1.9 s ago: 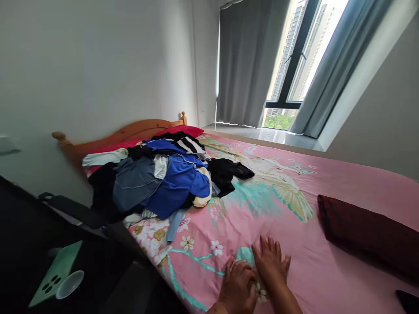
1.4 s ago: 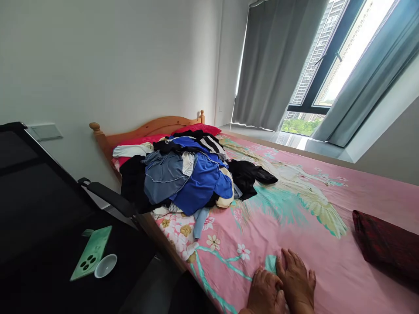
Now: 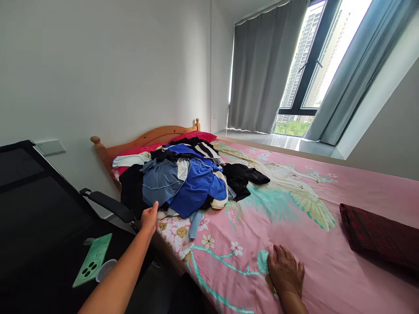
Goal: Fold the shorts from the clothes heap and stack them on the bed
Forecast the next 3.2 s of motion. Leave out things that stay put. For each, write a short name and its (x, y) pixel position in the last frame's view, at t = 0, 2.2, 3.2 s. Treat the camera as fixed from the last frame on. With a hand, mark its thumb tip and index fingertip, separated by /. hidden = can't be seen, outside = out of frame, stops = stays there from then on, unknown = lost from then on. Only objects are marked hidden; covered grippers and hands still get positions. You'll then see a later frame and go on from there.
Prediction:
blue denim shorts: (162, 181) (230, 265) outside
left hand: (160, 200)/(156, 208) (218, 237)/(216, 234) outside
right hand: (273, 254)/(275, 247) (240, 250)/(250, 253) outside/(275, 301)

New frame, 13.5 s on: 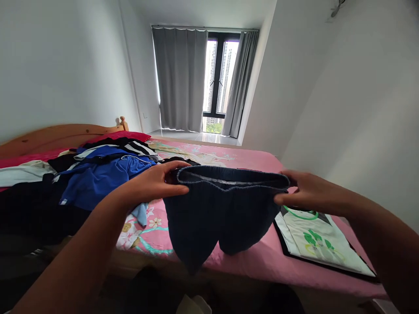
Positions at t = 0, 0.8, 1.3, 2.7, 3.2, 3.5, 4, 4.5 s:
blue denim shorts: (223, 209) (224, 195) (215, 217) (201, 219) stops
left hand: (188, 185)/(191, 174) (191, 163)/(187, 166) (184, 244)/(191, 233) (220, 270)/(223, 258) (197, 276)/(197, 278) (196, 264)/(191, 258) (191, 254)/(192, 260) (191, 253)/(192, 260)

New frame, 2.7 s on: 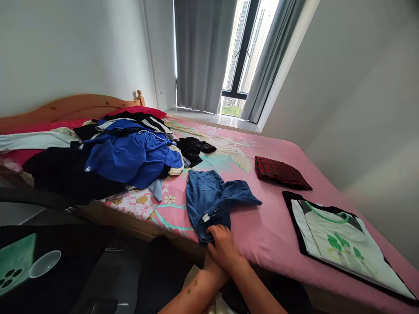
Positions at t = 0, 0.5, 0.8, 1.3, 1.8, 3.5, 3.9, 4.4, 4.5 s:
blue denim shorts: (215, 202) (213, 203) (213, 204) (214, 204) (213, 203) (323, 198) (273, 198) (224, 204) (224, 211)
left hand: (231, 253)/(234, 242) (208, 255)/(208, 256) (207, 244)/(203, 237) (204, 234)/(204, 239) (204, 233)/(204, 239) (233, 228)/(241, 223) (215, 197)/(219, 195) (199, 226)/(204, 223) (200, 238)/(205, 231)
right hand: (215, 241)/(210, 232) (221, 233)/(212, 221) (215, 242)/(208, 229) (211, 247)/(210, 229) (211, 250)/(205, 230) unknown

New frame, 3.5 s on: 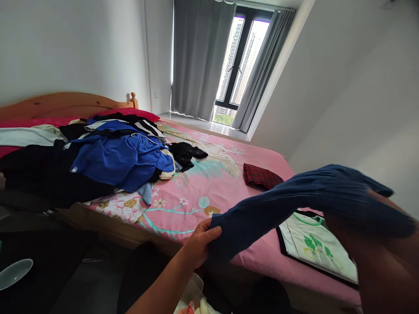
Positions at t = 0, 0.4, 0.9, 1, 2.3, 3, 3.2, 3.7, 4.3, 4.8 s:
blue denim shorts: (295, 199) (256, 200) (214, 208) (214, 215) (218, 214) (218, 214) (214, 214) (214, 214) (227, 232) (231, 230)
left hand: (222, 226)/(229, 223) (206, 199)/(209, 198) (189, 229)/(194, 226) (189, 241)/(194, 235) (183, 199)/(181, 206) (184, 207)/(191, 204) (201, 223)/(203, 212) (194, 236)/(206, 224) (215, 235)/(221, 228) (237, 229)/(236, 215)

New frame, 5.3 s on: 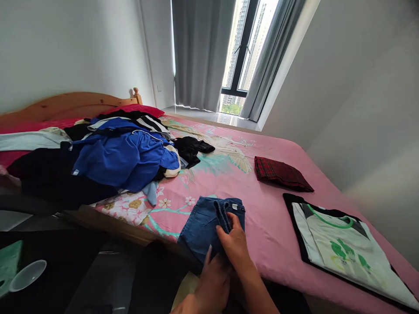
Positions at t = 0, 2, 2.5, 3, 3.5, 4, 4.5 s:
blue denim shorts: (211, 227) (218, 246) (220, 246) (290, 248) (304, 158) (277, 164) (277, 164)
right hand: (220, 225)/(226, 213) (236, 259)/(236, 267) (244, 249)/(228, 245) (313, 237)/(299, 234) (316, 158)/(314, 153) (283, 171)/(281, 169) (281, 172)/(281, 170)

